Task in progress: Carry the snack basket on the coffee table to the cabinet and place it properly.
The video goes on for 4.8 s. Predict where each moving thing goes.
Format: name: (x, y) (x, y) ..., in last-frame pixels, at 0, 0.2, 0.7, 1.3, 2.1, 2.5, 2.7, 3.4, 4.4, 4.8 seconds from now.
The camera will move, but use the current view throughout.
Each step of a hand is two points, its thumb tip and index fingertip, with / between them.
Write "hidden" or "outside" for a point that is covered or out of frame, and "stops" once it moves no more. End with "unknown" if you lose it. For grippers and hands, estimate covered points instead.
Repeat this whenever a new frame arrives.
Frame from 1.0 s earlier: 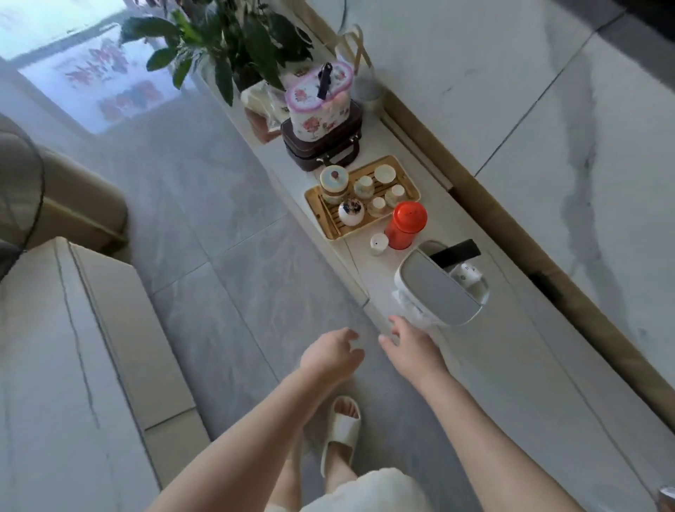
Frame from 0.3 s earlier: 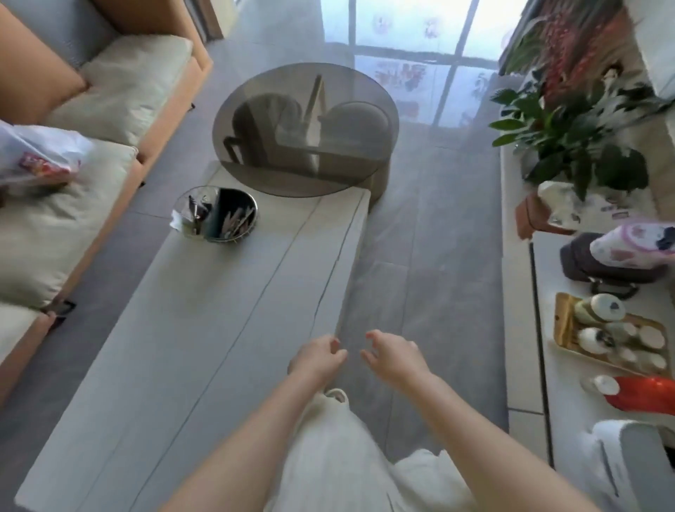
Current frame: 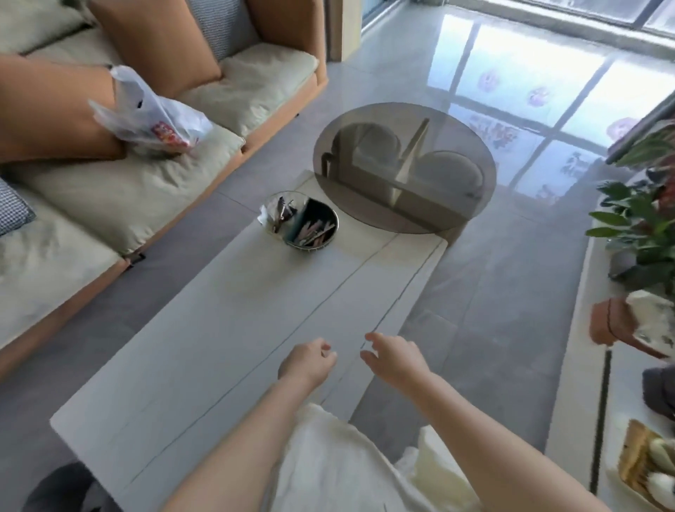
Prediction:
green and gold wire snack basket: (301, 221) (301, 221) (301, 221) (300, 218) (315, 234) (370, 243) (421, 263) outside outside outside
left hand: (333, 350)/(327, 345) (307, 325)/(302, 322) (311, 257)/(304, 260) (301, 241)/(288, 248) (322, 266)/(304, 267) (374, 286)/(349, 278) (419, 314)/(396, 301) outside/(610, 501) outside outside
right hand: (362, 347)/(366, 331) (344, 311)/(347, 298) (329, 247)/(332, 244) (315, 240)/(328, 245) (344, 263)/(343, 257) (401, 286)/(401, 278) (449, 320)/(447, 314) outside outside outside

